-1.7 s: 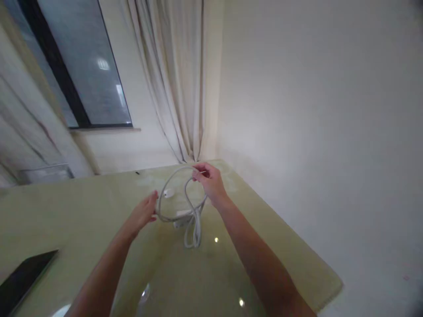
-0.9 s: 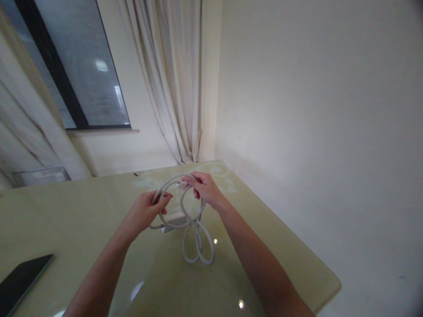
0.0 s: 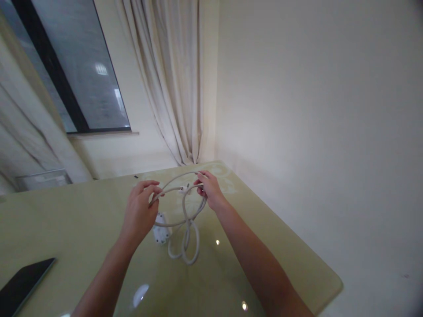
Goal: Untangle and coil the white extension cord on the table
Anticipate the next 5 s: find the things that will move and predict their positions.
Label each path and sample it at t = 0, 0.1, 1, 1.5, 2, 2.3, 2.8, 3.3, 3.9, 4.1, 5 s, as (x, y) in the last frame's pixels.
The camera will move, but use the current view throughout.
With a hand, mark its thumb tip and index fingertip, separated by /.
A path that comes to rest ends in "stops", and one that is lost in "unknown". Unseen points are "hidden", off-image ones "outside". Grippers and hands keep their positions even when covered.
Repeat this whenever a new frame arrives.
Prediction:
white extension cord with power strip: (185, 218) (184, 215) (195, 209) (196, 214) (190, 208) (184, 206) (171, 204) (172, 204) (181, 192) (185, 191) (181, 210)
left hand: (157, 197)/(161, 195) (152, 197)/(156, 194) (162, 193)/(159, 189) (188, 207)/(187, 206) (192, 199)/(191, 207) (188, 209)/(182, 207) (168, 200)/(165, 198) (168, 198)/(166, 199) (165, 192)/(165, 196) (164, 191)/(162, 196) (178, 205)/(176, 201)
right hand: (197, 174)/(196, 174) (201, 172)/(201, 172) (199, 164)/(192, 158) (200, 164)/(189, 156) (201, 164)/(195, 161) (199, 169)/(194, 161) (177, 202)/(181, 201) (178, 197)/(174, 184) (215, 159)/(213, 171) (225, 153)/(222, 165) (209, 172)/(205, 180)

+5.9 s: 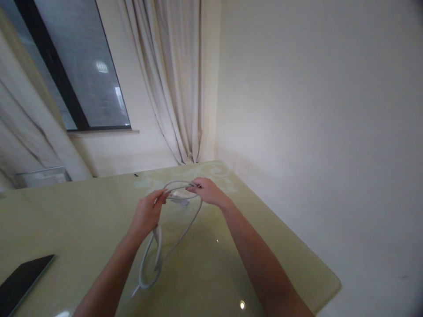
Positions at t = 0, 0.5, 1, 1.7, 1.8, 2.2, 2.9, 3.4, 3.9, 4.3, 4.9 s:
white extension cord with power strip: (173, 207) (165, 218) (185, 189) (208, 199) (207, 202) (201, 205) (189, 212) (181, 212) (188, 214) (196, 210) (201, 223)
left hand: (167, 194)/(171, 195) (148, 180)/(148, 177) (175, 190)/(173, 175) (188, 225)/(185, 224) (183, 234)/(182, 229) (182, 200)/(185, 202) (173, 188)/(181, 190) (163, 193)/(168, 187) (167, 203)/(178, 186) (150, 202)/(149, 218) (158, 226)/(178, 212)
right hand: (187, 189)/(190, 193) (201, 182)/(203, 182) (171, 190)/(167, 193) (206, 161)/(200, 169) (203, 162)/(198, 170) (199, 165)/(190, 174) (176, 193)/(181, 202) (189, 180)/(185, 185) (203, 170)/(195, 168) (237, 194)/(254, 204) (212, 226)/(209, 210)

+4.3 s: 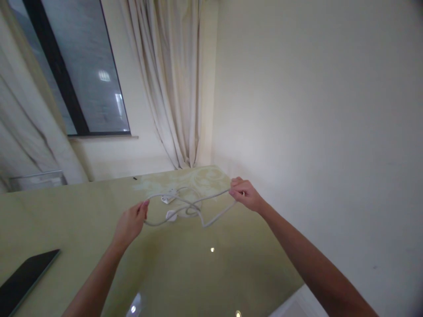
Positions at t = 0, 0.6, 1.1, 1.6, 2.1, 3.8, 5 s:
white extension cord with power strip: (192, 208) (196, 222) (196, 214) (194, 213) (199, 219) (192, 239) (190, 171)
left hand: (150, 202)/(148, 216) (156, 224)/(175, 211) (186, 223)/(188, 223) (143, 191)/(146, 196) (112, 192)/(117, 194) unknown
right hand: (227, 192)/(242, 201) (206, 224)/(203, 210) (204, 215)/(198, 216) (210, 207)/(204, 208) (217, 230)/(216, 224) (213, 268)/(211, 259) (238, 200)/(239, 197)

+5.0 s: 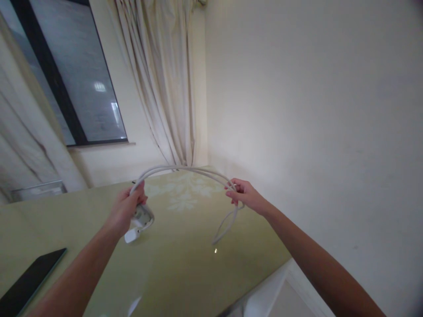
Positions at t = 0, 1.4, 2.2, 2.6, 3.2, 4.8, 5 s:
white extension cord with power strip: (182, 169) (167, 179) (161, 174) (166, 180) (169, 177) (166, 183) (168, 184)
left hand: (147, 182)/(140, 198) (150, 210)/(147, 209) (148, 175)/(149, 174) (151, 192)/(150, 195) (160, 183)/(164, 183) (160, 177)/(165, 172) (165, 177)/(169, 174)
right hand: (226, 192)/(228, 191) (190, 178)/(189, 180) (190, 183)/(191, 180) (214, 163)/(219, 169) (212, 186)/(214, 174) (169, 190)/(179, 191) (169, 191)/(176, 192)

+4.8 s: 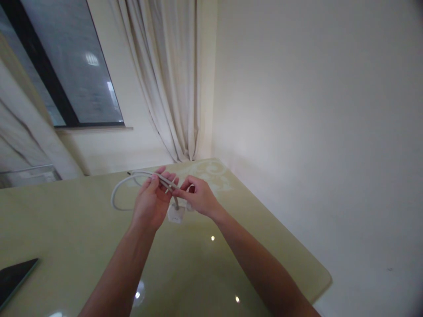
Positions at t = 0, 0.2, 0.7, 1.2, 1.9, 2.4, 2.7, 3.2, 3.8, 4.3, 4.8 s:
white extension cord with power strip: (165, 183) (168, 185) (169, 195) (201, 231) (185, 289) (185, 291) (205, 280) (208, 291) outside outside (226, 294)
left hand: (159, 176)/(164, 169) (165, 176)/(169, 173) (121, 191)/(114, 184) unknown
right hand: (169, 193)/(182, 194) (169, 194)/(178, 195) (217, 195)/(221, 199) (300, 207)/(321, 212) (225, 210)/(234, 203) (219, 210)/(226, 199) (195, 199)/(202, 188) (185, 205)/(191, 203) (183, 236)/(188, 221) (192, 211)/(200, 208) (219, 215)/(216, 206)

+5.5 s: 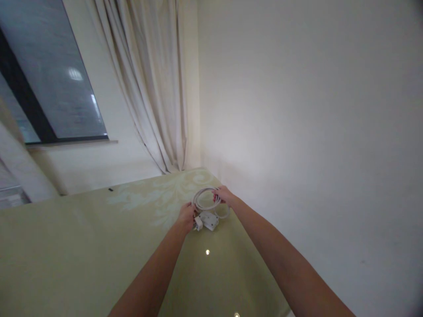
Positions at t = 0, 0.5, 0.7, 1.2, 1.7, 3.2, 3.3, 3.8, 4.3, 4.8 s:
white extension cord with power strip: (208, 209) (209, 207) (209, 207) (209, 207) (209, 207) (205, 216) (202, 217) (176, 199) (165, 219) (156, 224)
left hand: (201, 199)/(200, 199) (188, 203)/(188, 206) (175, 229)/(175, 236) (164, 261)/(153, 280) (165, 267)/(163, 285) (169, 272)/(158, 296) (168, 271)/(156, 294) (153, 210)/(146, 214) (154, 204)/(154, 202) (145, 204)/(148, 200)
right hand: (209, 193)/(210, 193) (214, 187)/(219, 184) (186, 223)/(186, 215) (168, 268)/(167, 261) (170, 266)/(167, 263) (210, 202)/(213, 198) (208, 201)/(211, 198) (181, 181)/(179, 180) (169, 193)/(168, 185) (157, 197)/(157, 193)

